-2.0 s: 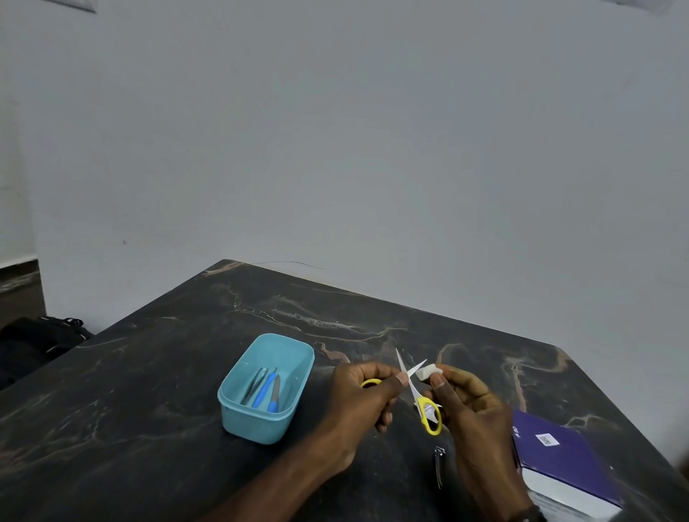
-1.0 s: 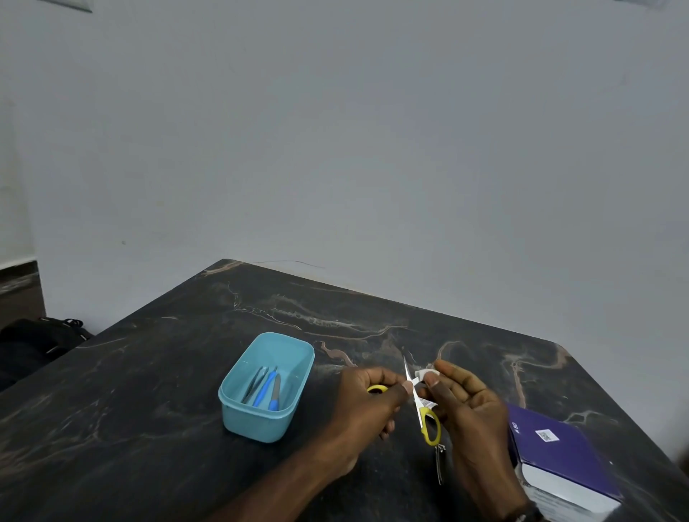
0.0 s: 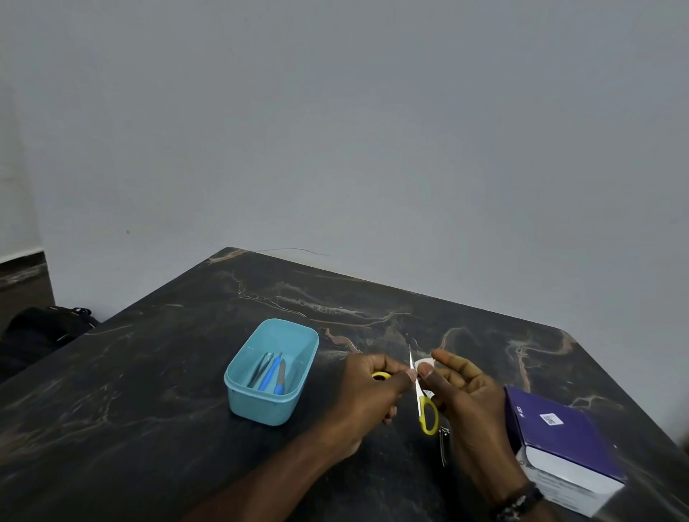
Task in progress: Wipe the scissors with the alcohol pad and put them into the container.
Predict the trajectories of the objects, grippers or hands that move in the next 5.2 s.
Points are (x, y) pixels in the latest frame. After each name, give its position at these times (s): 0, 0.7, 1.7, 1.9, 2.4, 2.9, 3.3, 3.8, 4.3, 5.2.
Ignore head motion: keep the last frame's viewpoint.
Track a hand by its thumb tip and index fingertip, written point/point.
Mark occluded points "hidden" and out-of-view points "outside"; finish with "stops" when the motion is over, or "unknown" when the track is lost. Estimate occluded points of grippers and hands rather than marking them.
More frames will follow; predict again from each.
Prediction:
yellow-handled scissors: (416, 381) (419, 382) (419, 384) (418, 384) (422, 378) (403, 370) (392, 362) stops
white alcohol pad: (424, 365) (432, 363) (431, 365) (425, 367) (439, 360) (426, 362) (440, 356) (427, 360) (426, 360) (421, 360)
left hand: (413, 370)/(413, 375) (417, 370)/(411, 382) (417, 371)/(409, 383) (417, 370)/(409, 382) (423, 371)/(417, 373) (410, 367)/(409, 364) (401, 355)/(403, 356) (402, 357)/(403, 352) (402, 360)/(405, 354) (404, 362)/(405, 356)
right hand: (421, 372)/(429, 354) (426, 367)/(437, 350) (426, 369)/(432, 353) (420, 372)/(424, 355) (434, 361)/(439, 349) (421, 366)/(429, 350) (440, 361)/(448, 348) (429, 364)/(436, 350) (429, 363)/(433, 356) (425, 362)/(428, 358)

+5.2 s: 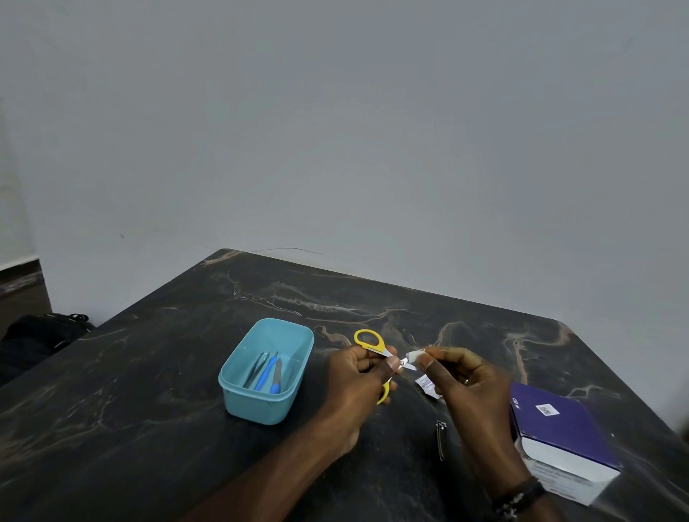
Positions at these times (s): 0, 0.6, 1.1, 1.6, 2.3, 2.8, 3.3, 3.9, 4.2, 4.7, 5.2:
yellow-handled scissors: (391, 358) (393, 361) (394, 363) (403, 360) (396, 353) (388, 346) (402, 353) (405, 360) (406, 361) (408, 364) (409, 367)
white alcohol pad: (416, 355) (417, 362) (416, 366) (426, 361) (417, 357) (429, 350) (419, 354) (417, 353) (418, 355) (419, 359) (416, 364)
left hand: (399, 358)/(399, 351) (400, 364)/(400, 357) (401, 366)/(398, 358) (406, 363)/(402, 359) (409, 361)/(405, 362) (396, 351)/(398, 356) (405, 360)/(410, 366) (406, 364)/(411, 371) (408, 365)/(412, 373) (411, 369)/(415, 375) (409, 374)/(412, 382)
right hand: (419, 357)/(422, 353) (418, 362)/(434, 343) (411, 369)/(427, 342) (420, 363)/(427, 344) (414, 361)/(418, 348) (436, 352)/(436, 346) (428, 354)/(427, 348) (424, 356)/(423, 348) (425, 358)/(425, 347) (424, 357)/(435, 340) (420, 363)/(431, 346)

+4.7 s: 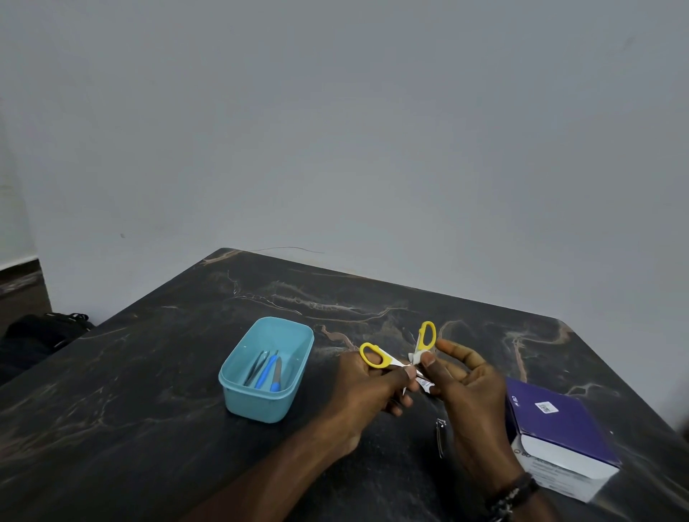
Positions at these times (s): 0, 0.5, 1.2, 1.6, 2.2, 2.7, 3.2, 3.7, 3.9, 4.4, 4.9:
yellow-handled scissors: (408, 362) (409, 365) (410, 365) (413, 366) (384, 341) (377, 333) (381, 338) (383, 342) (390, 354) (397, 355) (400, 359)
white alcohol pad: (419, 357) (416, 362) (419, 361) (437, 351) (428, 356) (413, 366) (417, 365) (397, 383) (395, 384) (409, 374) (411, 359)
left hand: (411, 367)/(415, 373) (409, 372)/(412, 380) (414, 372)/(414, 382) (415, 373)/(414, 385) (387, 342)/(392, 352) (377, 332)/(383, 344) (372, 332)/(381, 351) (378, 333)/(386, 347) (388, 343)/(394, 361) (391, 346)/(399, 364) (389, 348)/(396, 368)
right hand: (424, 355)/(434, 338) (420, 361)/(431, 344) (419, 362)/(428, 343) (434, 354)/(442, 345) (424, 359)/(425, 350) (411, 367)/(413, 358) (417, 363)/(417, 356) (398, 380)/(400, 369) (393, 377)/(395, 370) (412, 366)/(412, 362) (419, 364)/(417, 360)

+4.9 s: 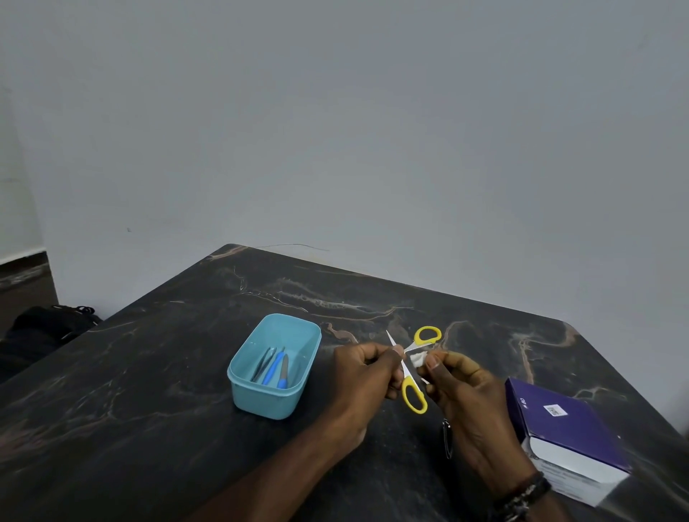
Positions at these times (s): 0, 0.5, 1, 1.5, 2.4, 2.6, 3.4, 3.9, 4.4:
yellow-handled scissors: (408, 358) (412, 363) (416, 369) (419, 373) (420, 382) (412, 367) (381, 354) (395, 376) (409, 360)
white alcohol pad: (419, 358) (417, 356) (419, 360) (426, 361) (449, 356) (443, 360) (399, 383) (400, 391) hidden
left hand: (397, 347)/(404, 367) (403, 351)/(412, 367) (408, 356)/(416, 371) (414, 360)/(417, 377) (417, 368)/(417, 379) (407, 353)/(405, 367) (379, 325)/(386, 343) (402, 350)/(401, 364) (422, 366)/(421, 363)
right hand: (427, 363)/(425, 360) (430, 367)/(418, 359) (426, 368)/(433, 351) (432, 357)/(451, 343) (454, 354)/(457, 346) (443, 351)/(442, 347) (403, 379)/(402, 373) (398, 379)/(401, 378) (420, 365)/(422, 363)

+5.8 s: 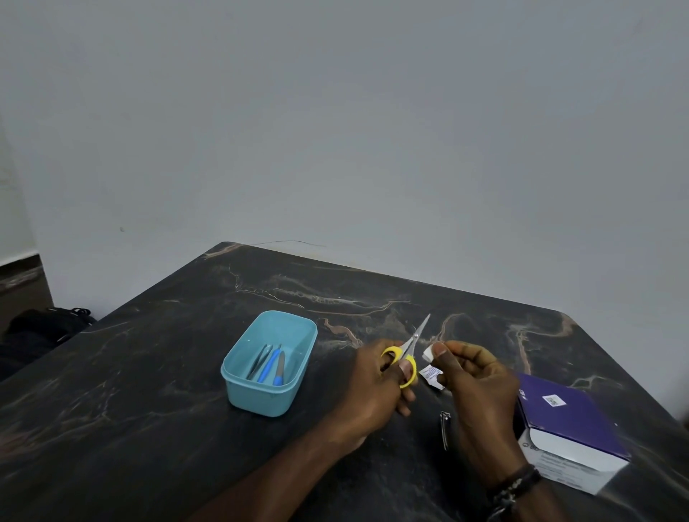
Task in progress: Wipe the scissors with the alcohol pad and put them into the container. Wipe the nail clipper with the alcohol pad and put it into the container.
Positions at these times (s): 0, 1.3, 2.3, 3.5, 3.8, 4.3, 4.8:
yellow-handled scissors: (407, 351) (452, 281) (259, 372) stops
white alcohol pad: (430, 353) (401, 364) (455, 334) (449, 335) (426, 347) (411, 356) hidden
metal nail clipper: (445, 430) (445, 430) (445, 430) (405, 357) (397, 349) (392, 350) (391, 364)
left hand: (406, 359)/(409, 358) (455, 286)/(454, 289) (283, 330)/(255, 339) (418, 353)/(411, 341) (407, 339)/(404, 332) (405, 337)/(396, 332) (405, 334)/(403, 350)
right hand: (437, 346)/(444, 346) (408, 357)/(410, 362) (465, 333)/(472, 322) (464, 336)/(458, 335) (438, 345)/(435, 339) (422, 348)/(415, 343) (390, 366)/(391, 362)

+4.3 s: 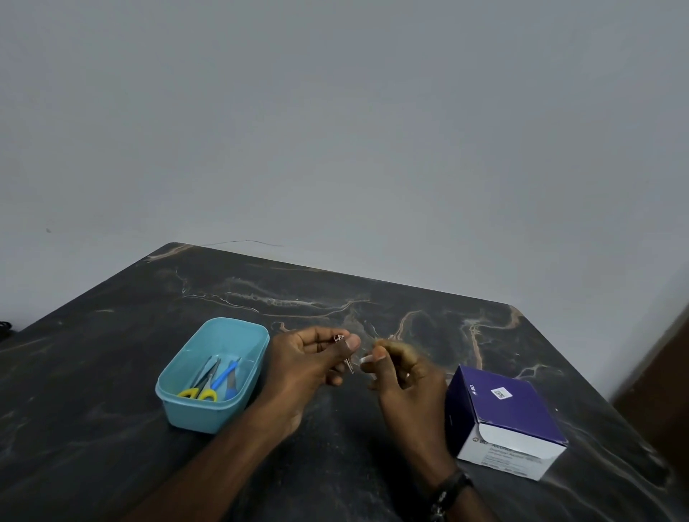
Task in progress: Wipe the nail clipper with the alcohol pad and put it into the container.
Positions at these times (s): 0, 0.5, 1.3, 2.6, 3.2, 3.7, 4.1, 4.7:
metal nail clipper: (346, 354) (345, 369) (344, 393) (356, 364) (358, 370) (359, 369) (358, 369) (368, 370)
left hand: (358, 340)/(350, 336) (358, 338)/(357, 355) (360, 359)/(355, 381) (357, 362)/(364, 356) (363, 363)/(360, 361) (360, 362)/(359, 359) (360, 363)/(359, 361) (365, 375)/(363, 369)
right hand: (376, 350)/(369, 346) (344, 371)/(345, 367) (362, 369)/(354, 374) (377, 361)/(374, 355) (376, 353)/(365, 355) (379, 352)/(359, 348) (374, 356)/(364, 350) (371, 353)/(362, 364)

